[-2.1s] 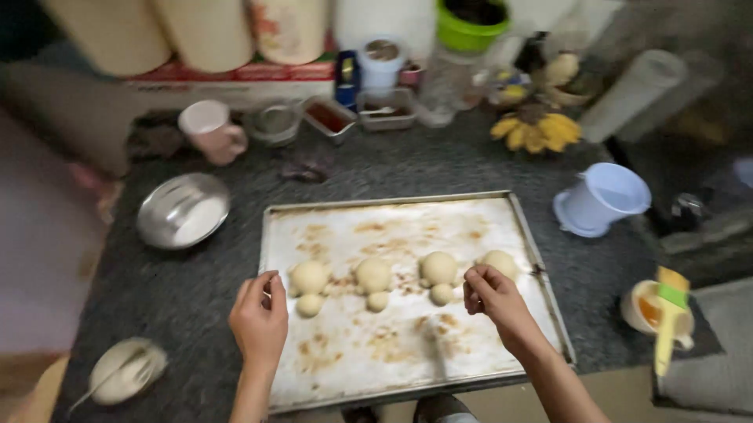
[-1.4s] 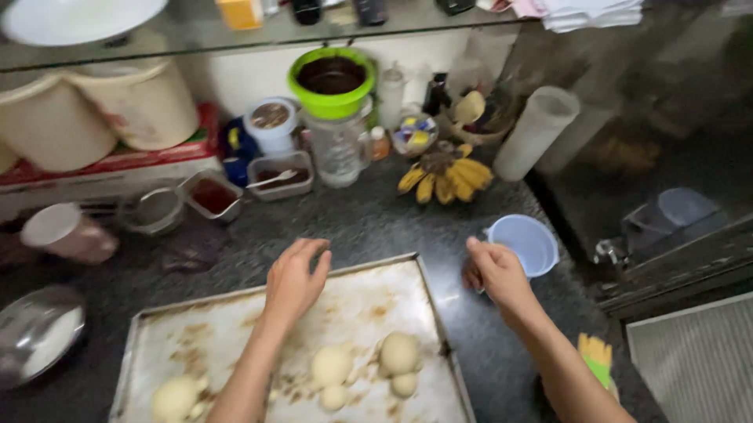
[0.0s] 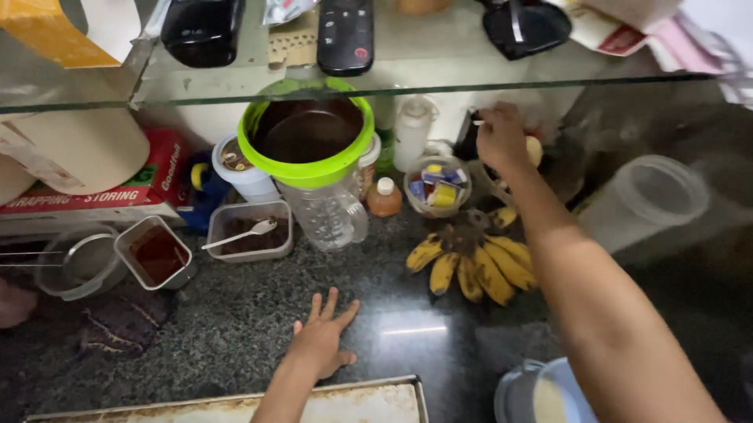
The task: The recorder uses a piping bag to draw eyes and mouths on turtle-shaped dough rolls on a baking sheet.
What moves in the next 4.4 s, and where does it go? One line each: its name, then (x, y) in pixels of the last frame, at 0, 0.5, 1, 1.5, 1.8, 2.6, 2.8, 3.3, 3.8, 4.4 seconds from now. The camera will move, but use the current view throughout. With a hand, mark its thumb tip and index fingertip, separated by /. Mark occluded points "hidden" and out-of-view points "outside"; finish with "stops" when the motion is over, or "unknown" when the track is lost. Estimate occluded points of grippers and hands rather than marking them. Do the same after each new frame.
piping bag of dark chocolate: hidden (489, 288) outside hidden hidden hidden hidden hidden hidden hidden
left hand: (346, 362)/(355, 304) (378, 351)/(364, 300) outside unknown
right hand: (486, 127)/(479, 116) (543, 253)/(510, 241) outside unknown

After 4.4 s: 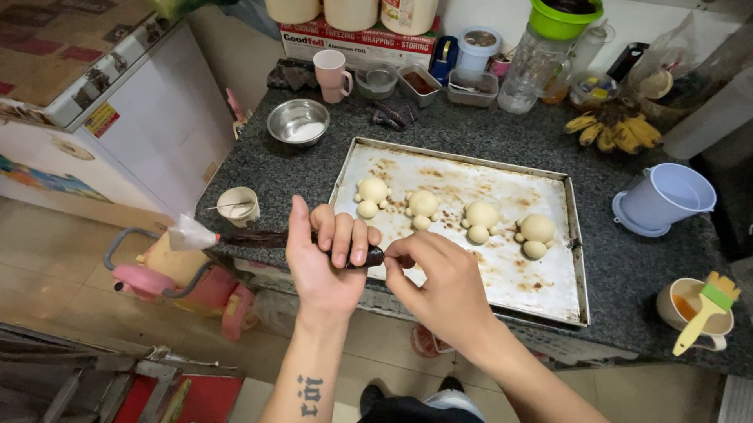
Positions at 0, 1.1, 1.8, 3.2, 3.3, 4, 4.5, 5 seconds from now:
piping bag of dark chocolate: (280, 241) (253, 254) (297, 276) (392, 277) (389, 277) (275, 282) (262, 241) (295, 232)
left hand: (287, 197)/(316, 251) (264, 212)/(315, 265) (352, 228)/(396, 218) (350, 233)/(392, 279) (349, 234)/(390, 278) (306, 225)/(316, 212) (278, 202)/(303, 231) (302, 190)/(331, 204)
right hand: (391, 257)/(386, 261) (375, 259)/(373, 262) (368, 260)/(363, 263) (490, 256)/(490, 251) (489, 254)/(490, 251) (362, 246)/(338, 262) (345, 234)/(328, 240) (354, 215)/(344, 222)

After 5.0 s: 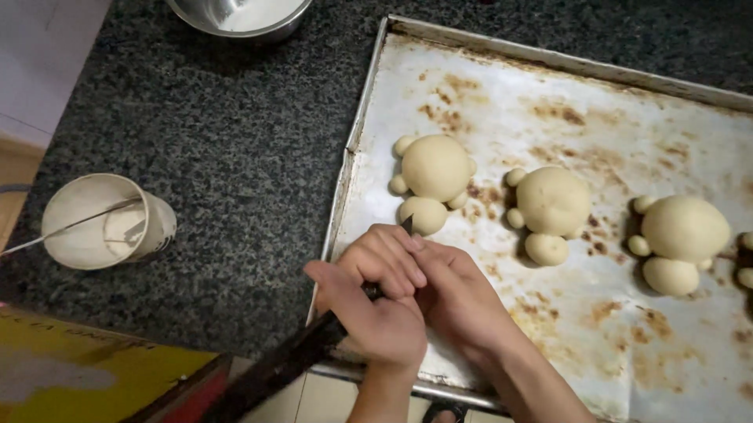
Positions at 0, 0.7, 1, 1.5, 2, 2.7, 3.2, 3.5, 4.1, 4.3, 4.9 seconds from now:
piping bag of dark chocolate: (300, 350) (302, 357) (302, 358) (301, 355) (298, 355) (293, 353) (314, 360) (317, 356) (318, 351) (307, 349) (286, 329)
left hand: (311, 277)/(392, 299) (327, 265)/(390, 304) (335, 263)/(389, 304) (323, 267)/(386, 305) (323, 263)/(385, 301) (335, 258)/(383, 298) (353, 268)/(414, 311) (360, 261)/(414, 302) (365, 257)/(415, 298) (370, 262)/(402, 292) (326, 250)/(381, 304)
right hand: (418, 248)/(399, 268) (413, 254)/(395, 281) (412, 252)/(402, 285) (412, 253)/(403, 290) (411, 248)/(403, 289) (411, 252)/(400, 284) (432, 265)/(421, 292) (435, 265)/(434, 297) (436, 262)/(427, 287) (437, 251)/(417, 268) (424, 268)/(402, 295)

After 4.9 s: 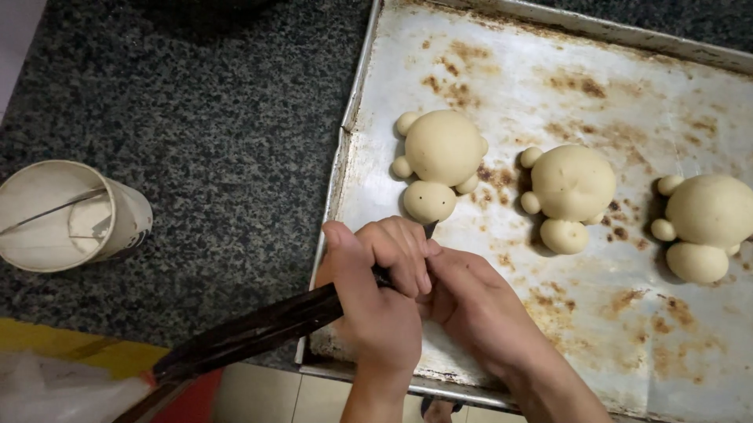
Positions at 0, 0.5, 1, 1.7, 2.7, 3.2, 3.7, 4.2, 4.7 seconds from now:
piping bag of dark chocolate: (282, 321) (285, 320) (284, 322) (272, 329) (265, 327) (246, 289) (250, 276) (253, 276) (249, 283)
left hand: (327, 230)/(392, 292) (336, 228)/(398, 289) (334, 229)/(393, 287) (307, 236)/(373, 287) (295, 240)/(371, 288) (277, 196)/(360, 263) (297, 185)/(369, 250) (305, 184)/(368, 252) (297, 192)/(367, 254)
right hand: (433, 249)/(409, 279) (434, 247)/(413, 284) (430, 249)/(406, 281) (418, 247)/(395, 284) (413, 242)/(392, 280) (415, 221)/(376, 241) (411, 228)/(382, 255) (412, 224)/(378, 251) (416, 228)/(391, 257)

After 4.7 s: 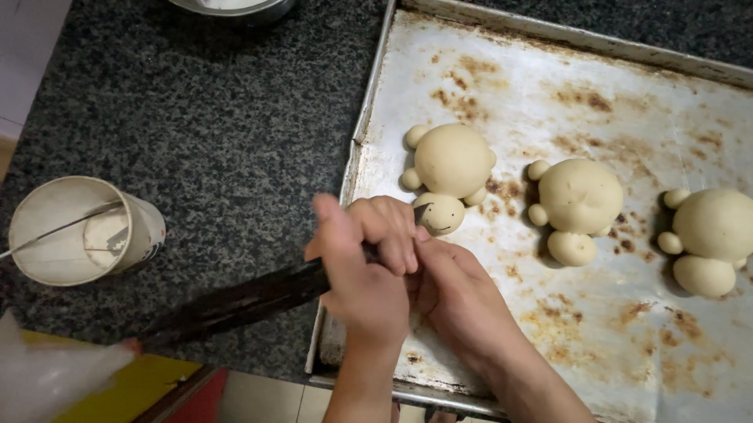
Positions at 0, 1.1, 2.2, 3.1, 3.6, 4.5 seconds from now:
piping bag of dark chocolate: (268, 293) (307, 304) (304, 383) (483, 389) (482, 379) (474, 374)
left hand: (320, 206)/(384, 265) (394, 212)/(426, 283) (336, 319)/(439, 364) (565, 305)/(600, 342) (562, 292)/(594, 335) (563, 288)/(592, 329)
right hand: (426, 241)/(402, 269) (440, 239)/(420, 267) (461, 287)/(430, 299) (555, 283)/(535, 312) (553, 282)/(551, 319) (550, 282)/(531, 299)

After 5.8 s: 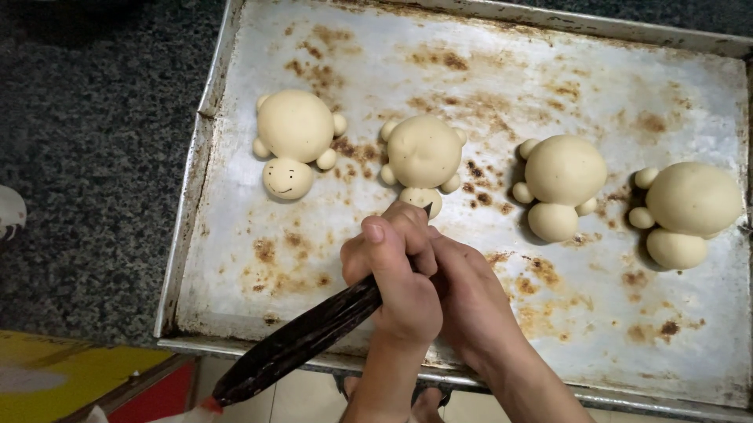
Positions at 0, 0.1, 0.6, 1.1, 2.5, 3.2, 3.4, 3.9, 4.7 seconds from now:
piping bag of dark chocolate: (324, 323) (324, 323) (315, 329) (306, 320) (311, 313) (303, 321) (302, 323) (299, 323) (292, 291)
left hand: (374, 223)/(417, 277) (376, 225)/(420, 276) (382, 234)/(411, 268) (344, 235)/(405, 289) (353, 230)/(403, 277) (333, 236)/(391, 281) (329, 237)/(391, 282) (324, 239)/(389, 284) (328, 204)/(388, 258)
right hand: (431, 243)/(403, 262) (430, 244)/(407, 266) (441, 241)/(422, 258) (434, 252)/(413, 290) (434, 251)/(413, 284) (426, 246)/(406, 288) (423, 249)/(403, 286) (421, 247)/(402, 288) (425, 229)/(403, 268)

